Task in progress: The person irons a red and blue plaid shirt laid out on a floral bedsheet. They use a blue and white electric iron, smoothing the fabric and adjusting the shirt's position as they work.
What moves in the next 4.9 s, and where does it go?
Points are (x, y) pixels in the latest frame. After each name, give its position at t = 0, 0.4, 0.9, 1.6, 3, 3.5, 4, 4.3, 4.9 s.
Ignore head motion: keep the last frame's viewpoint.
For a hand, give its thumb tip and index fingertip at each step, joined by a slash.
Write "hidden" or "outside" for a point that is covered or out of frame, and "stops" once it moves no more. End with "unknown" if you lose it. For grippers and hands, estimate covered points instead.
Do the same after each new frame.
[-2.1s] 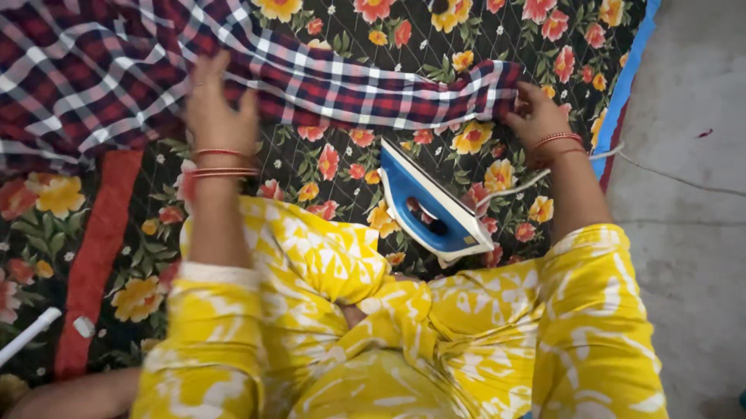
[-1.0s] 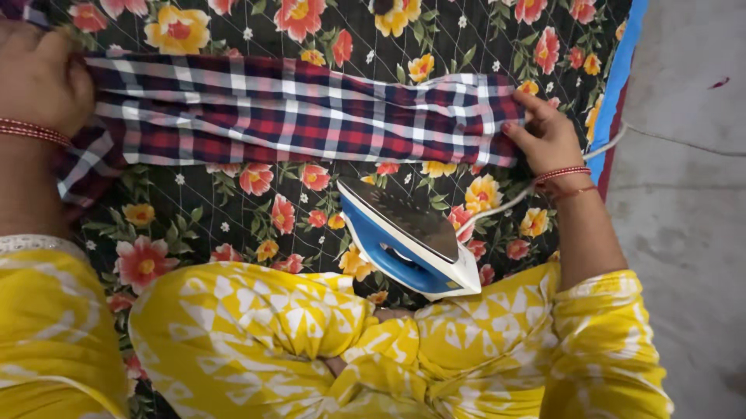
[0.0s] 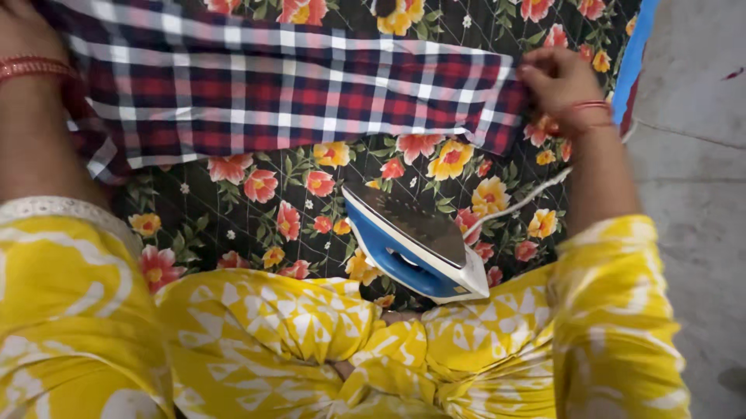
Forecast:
red and blue plaid shirt: (233, 87) (198, 90) (125, 121) (151, 124) (134, 84) (191, 117) (181, 88) (146, 114) (102, 122)
blue and white electric iron: (414, 248) (414, 248) (414, 248) (414, 248) (414, 248) (414, 248) (414, 248) (394, 223) (314, 155)
left hand: (23, 6)/(16, 13) (90, 157)/(16, 106) (116, 180)/(55, 146) (129, 181)/(55, 142) unknown
right hand: (522, 70)/(526, 62) (496, 148)/(493, 96) (524, 98)/(511, 67) (506, 63)/(528, 58) outside (530, 16)/(526, 30) (522, 35)/(533, 14) (389, 244)/(384, 239) (251, 222)/(241, 177)

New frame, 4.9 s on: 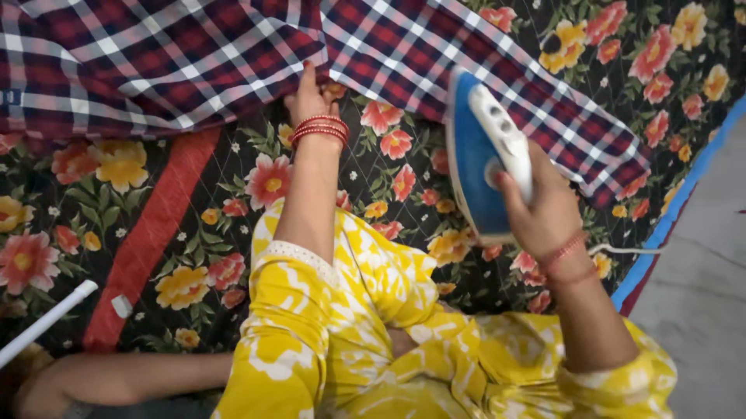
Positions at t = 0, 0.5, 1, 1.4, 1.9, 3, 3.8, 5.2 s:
red and blue plaid shirt: (286, 47) (271, 56) (272, 63) (272, 59) (290, 35) stops
blue and white electric iron: (487, 154) (396, 20) (357, 33) (363, 69) outside (392, 54) outside hidden
left hand: (308, 68)/(312, 81) (296, 71)/(298, 80) (294, 72)/(294, 84) (281, 67)/(284, 70) (262, 11)/(193, 14) (337, 28)/(333, 15) (337, 16)/(321, 10) (305, 25)/(305, 16)
right hand: (506, 176)/(521, 139) outside (348, 0)/outside (354, 50)/(375, 5) outside (386, 47)/(422, 1) outside unknown

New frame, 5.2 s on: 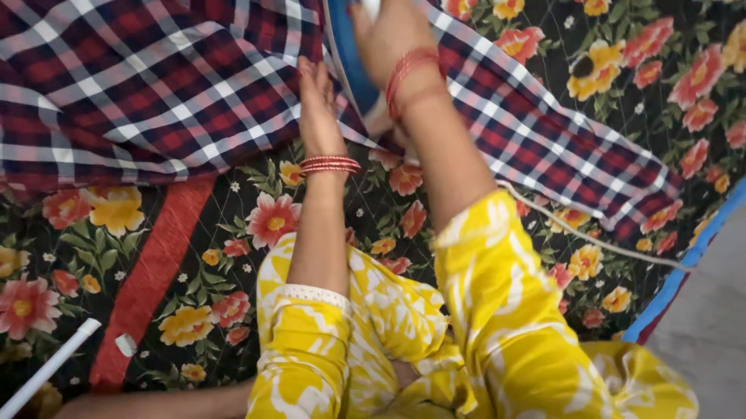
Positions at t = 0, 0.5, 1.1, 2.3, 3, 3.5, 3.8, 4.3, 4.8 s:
blue and white electric iron: hidden (429, 112) (479, 183) (580, 189) (561, 196) (563, 174) (537, 160) (606, 152) (662, 187)
left hand: (300, 71)/(301, 55) (384, 106)/(370, 69) (412, 127)/(374, 75) (414, 129)/(376, 79) (408, 142)/(370, 106) (407, 144)/(372, 107) (409, 145)/(375, 107) (414, 149)/(379, 111) (416, 149)/(384, 111)

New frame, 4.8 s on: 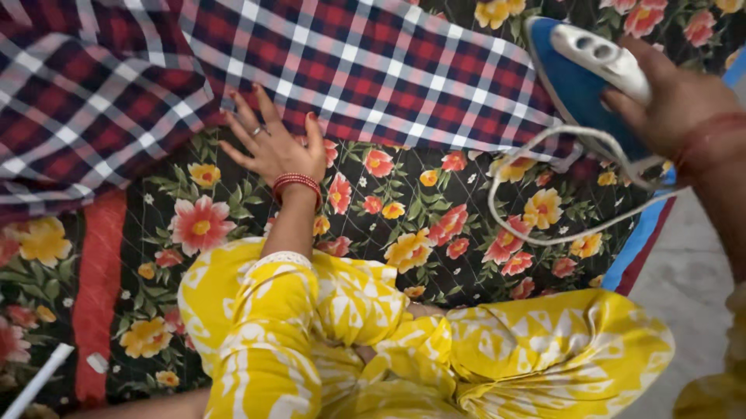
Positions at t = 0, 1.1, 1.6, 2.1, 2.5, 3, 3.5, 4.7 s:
red and blue plaid shirt: (216, 76) (347, 98) (352, 102) (382, 106) (225, 52) stops
blue and white electric iron: (592, 91) hidden outside (696, 181) (576, 164) (521, 145) (506, 155) (466, 106)
left hand: (309, 116)/(252, 84) (538, 175)/(575, 152) (520, 129)/(515, 131) (536, 154)/(553, 126) (489, 147)/(485, 98) (426, 146)/(408, 97) (383, 155)/(351, 113) (326, 146)/(280, 107)
right hand: (606, 98)/(627, 41) outside outside (702, 192)/outside (577, 165)/(629, 132) (531, 147)/(576, 121) (515, 153)/(559, 129) (466, 106)/(507, 77)

